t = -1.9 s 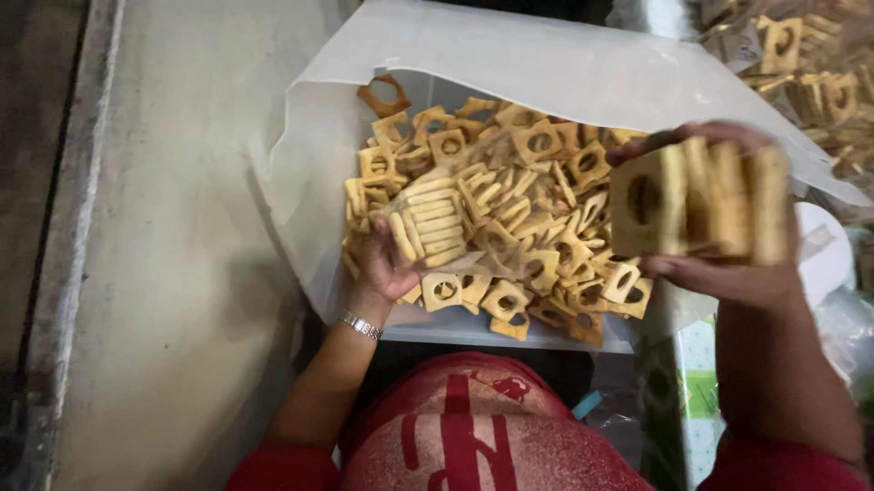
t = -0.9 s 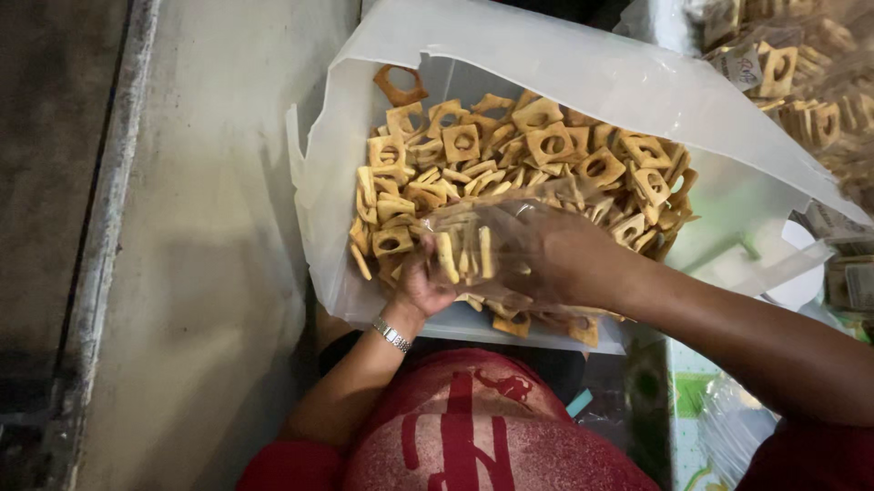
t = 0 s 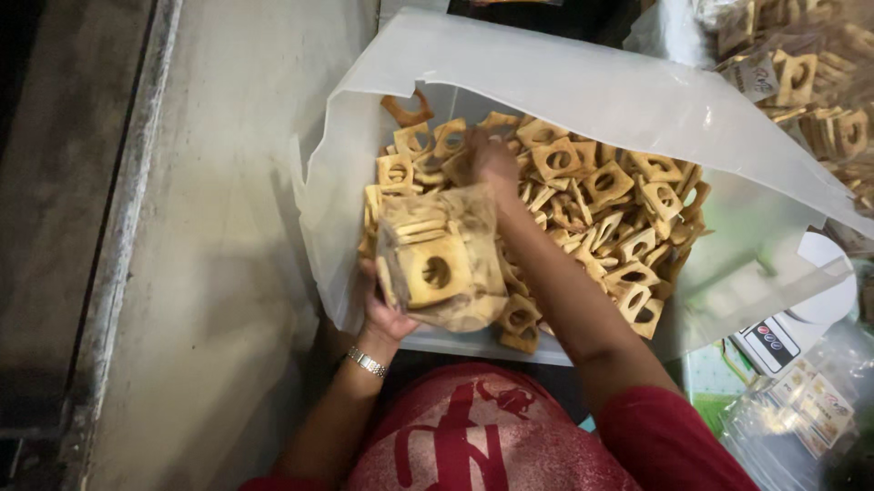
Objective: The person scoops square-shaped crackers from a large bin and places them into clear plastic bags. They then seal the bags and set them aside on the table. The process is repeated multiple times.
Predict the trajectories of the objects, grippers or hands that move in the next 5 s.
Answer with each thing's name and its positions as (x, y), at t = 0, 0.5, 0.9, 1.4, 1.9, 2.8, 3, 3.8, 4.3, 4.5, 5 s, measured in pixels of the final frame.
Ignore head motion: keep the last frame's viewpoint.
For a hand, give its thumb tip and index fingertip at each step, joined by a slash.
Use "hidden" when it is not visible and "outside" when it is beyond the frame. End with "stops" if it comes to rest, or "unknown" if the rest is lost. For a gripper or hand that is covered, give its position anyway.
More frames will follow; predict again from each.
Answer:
clear labeled bag filled with crackers: (432, 262) (427, 241) (443, 241) (449, 250) (426, 245) (423, 237) (425, 237) (445, 236) (461, 244) (463, 248) (468, 242)
thick stack of square crackers: (429, 270) (428, 251) (448, 248) (455, 257) (433, 249) (429, 244) (432, 245) (451, 244) (472, 250) hidden hidden
small handful of square crackers: hidden hidden hidden hidden (616, 200) (605, 266) (635, 243) (575, 252) (574, 231) (517, 235) (482, 240)
left hand: (362, 262)/(419, 236) (360, 246)/(412, 222) (377, 243)/(430, 218) (384, 247)/(439, 223) (364, 243)/(417, 218) (361, 244)/(412, 218) (363, 245)/(412, 217) (379, 240)/(433, 214) (401, 241)/(451, 222) (407, 242)/(447, 227) (406, 235)/(462, 229)
right hand: (469, 162)/(466, 138) (595, 151)/(607, 143) (649, 170)/(669, 138) (605, 180)/(633, 147) (585, 212)/(590, 189) (598, 276)/(592, 237) (608, 261)/(612, 216) (560, 267)/(563, 224) (568, 257)/(525, 189) (532, 271)/(493, 219) (508, 247)/(479, 184)

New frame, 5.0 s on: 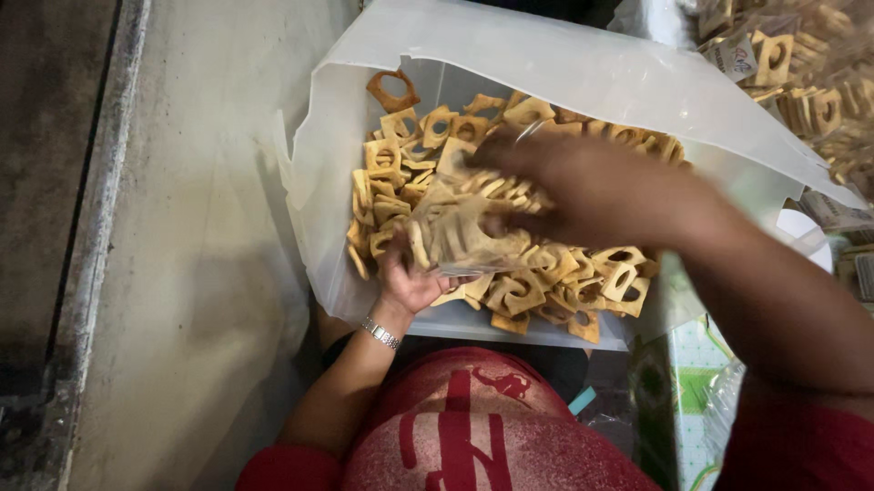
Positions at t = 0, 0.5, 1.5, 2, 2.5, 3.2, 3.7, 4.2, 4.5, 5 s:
clear labeled bag filled with crackers: (457, 232) (493, 221) outside outside outside (858, 261) outside stops
small handful of square crackers: (471, 229) (507, 223) hidden hidden hidden hidden hidden hidden hidden hidden
left hand: (394, 226)/(451, 218) (436, 206)/(506, 201) (477, 204)/(474, 212) (475, 207)/(475, 209) (457, 195)/(449, 232) (458, 199)/(447, 231) (466, 208)/(469, 207) (464, 213)/(465, 211) (575, 272)/(572, 253) (570, 283)/(571, 255)
right hand: (496, 231)/(465, 169) (590, 308)/(555, 219) outside outside outside outside (613, 289)/(616, 254) (616, 306)/(642, 293) (654, 307)/(649, 285) (657, 320)/(673, 259)

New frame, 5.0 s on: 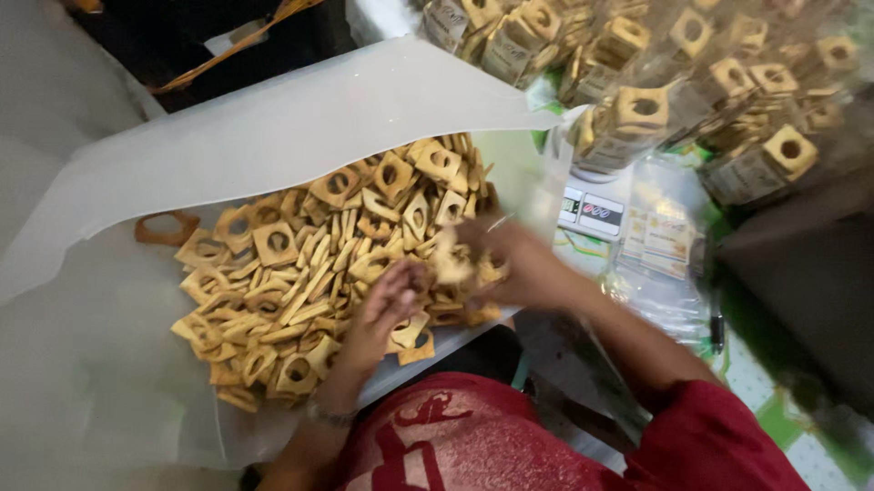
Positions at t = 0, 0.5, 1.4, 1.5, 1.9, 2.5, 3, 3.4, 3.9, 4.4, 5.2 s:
clear labeled bag filled with crackers: (621, 130) (621, 130) (621, 130) (621, 130) (632, 118) (726, 155) (724, 144) (723, 151) (740, 148) hidden hidden
square cracker with a hole: (453, 258) outside hidden hidden hidden hidden hidden hidden hidden hidden hidden
left hand: (408, 293)/(404, 262) (339, 283)/(336, 257) (278, 286)/(231, 269) (279, 285)/(231, 267) (276, 278)/(222, 259) (276, 277)/(228, 260) (266, 291)/(212, 279) (260, 293)/(208, 281) (252, 308)/(199, 295) (239, 326)/(169, 315) (238, 330)/(159, 322)
right hand: (486, 288)/(473, 225) (774, 61)/outside (673, 131)/(703, 47) (664, 122)/(675, 63) (693, 85)/(698, 78) (793, 120)/(818, 112) (679, 176)/(803, 163) (685, 175)/(801, 153) (697, 178)/(789, 155) (658, 238)/(713, 216) (671, 255)/(698, 241)

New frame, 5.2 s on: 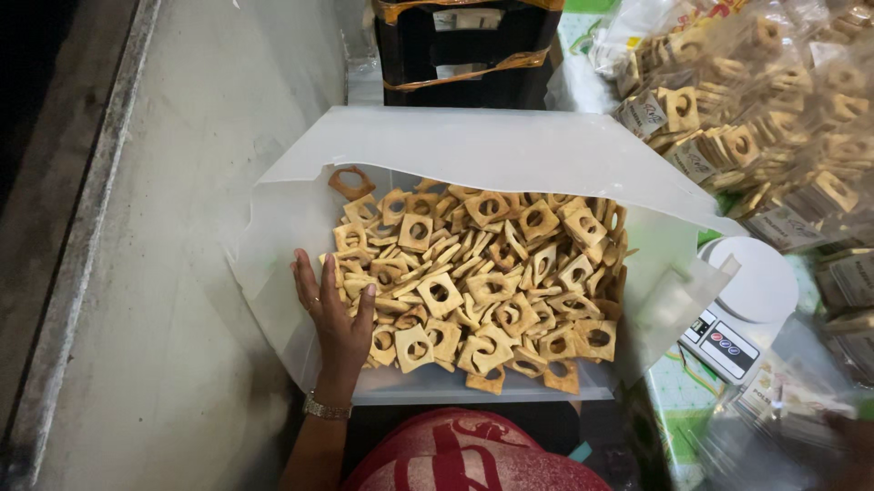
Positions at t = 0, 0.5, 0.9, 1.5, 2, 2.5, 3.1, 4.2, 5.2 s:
empty clear plastic bag with label: (778, 409) (678, 317) (472, 301) (437, 296) (464, 294) (479, 305) (472, 223) (485, 238) (495, 300)
left hand: (371, 289)/(328, 257) (406, 286)/(351, 249) (455, 251)/(463, 246) (416, 229)/(434, 254) (437, 239)/(443, 250) (451, 257)/(461, 253) (452, 269)/(438, 270) (502, 314)/(529, 275) (412, 237)/(442, 242)
right hand: (790, 399)/(828, 397) (668, 321)/(675, 309) (495, 239)/(489, 242) (434, 239)/(437, 244) (479, 218)/(486, 242) (473, 226)/(487, 244) (463, 254)/(472, 245) (464, 267)/(453, 236) (428, 315)/(420, 262)

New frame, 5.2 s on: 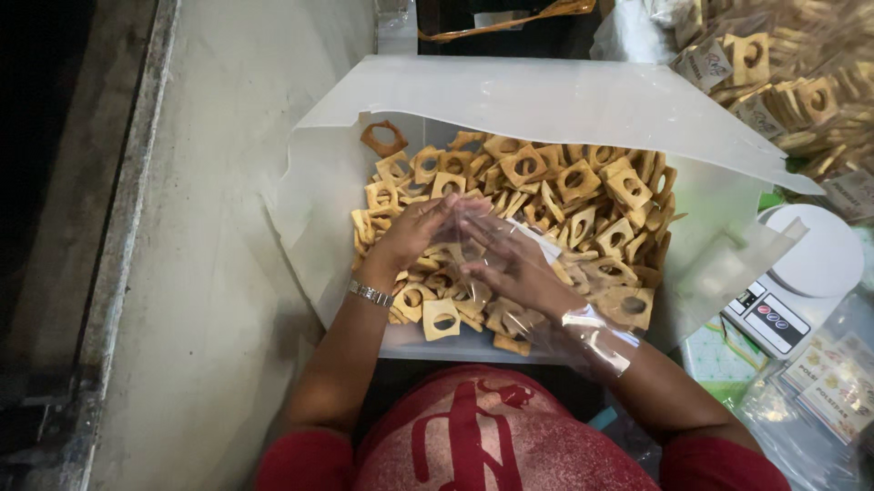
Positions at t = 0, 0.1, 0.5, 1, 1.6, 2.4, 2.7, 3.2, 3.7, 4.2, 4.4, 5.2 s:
empty clear plastic bag with label: (533, 266) (532, 273) (532, 274) (530, 274) (527, 298) (523, 292) (511, 312) (487, 301) (499, 307) (500, 313) (502, 312) (508, 314)
left hand: (453, 194)/(482, 203) (454, 196)/(484, 206) (457, 201)/(492, 208) (458, 209)/(495, 212) (458, 213)/(491, 216) (456, 241)/(459, 183) (465, 249)/(465, 197) (451, 251)/(460, 210) (454, 249)/(465, 214) (455, 255)/(464, 216) (455, 254)/(465, 219) (455, 240)/(464, 210)
right hand: (464, 276)/(459, 222) (462, 288)/(453, 239) (469, 266)/(461, 229) (464, 274)/(460, 265) (466, 318)/(461, 309) (496, 238)/(464, 252) (486, 239)/(466, 243) (479, 250)/(457, 256) (484, 248)/(462, 256) (483, 251)/(459, 261) (485, 251)/(460, 262) (477, 246)/(455, 255)

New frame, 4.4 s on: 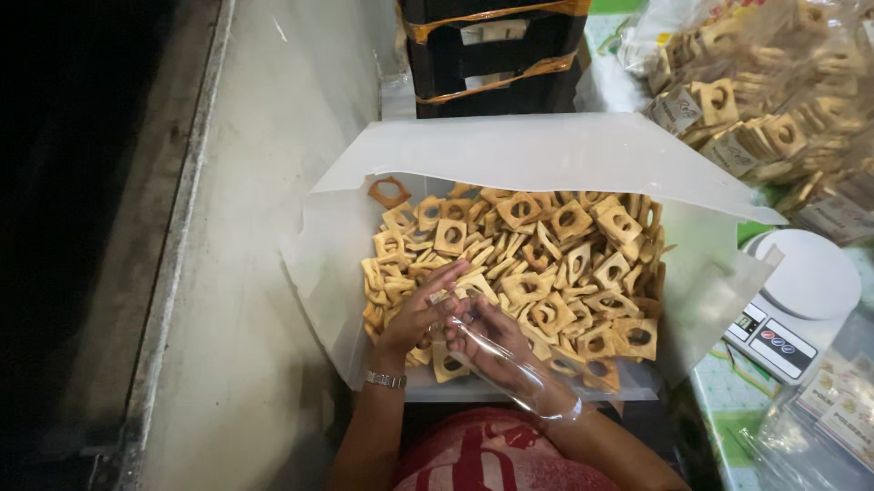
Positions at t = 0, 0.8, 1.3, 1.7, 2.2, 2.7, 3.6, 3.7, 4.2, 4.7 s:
empty clear plastic bag with label: (505, 355) (511, 357) (515, 307) (498, 322) (487, 340) (523, 320) (499, 307) (508, 304) (504, 306) (505, 320)
left hand: (456, 301)/(464, 267) (455, 288)/(463, 259) (428, 266)/(451, 231) (432, 267)/(452, 247) (440, 270)/(459, 268) (447, 336)/(460, 254) (431, 300)/(446, 250) (443, 302)/(454, 264) (423, 292)/(461, 252) (456, 312)/(467, 250)
right hand: (485, 297)/(462, 308) (476, 292)/(456, 302) (463, 289)/(454, 273) (452, 304)/(444, 284) (464, 310)/(452, 301) (472, 310)/(460, 296) (463, 335)/(452, 297) (470, 314)/(458, 292) (464, 303)/(449, 285) (450, 329)/(441, 315)

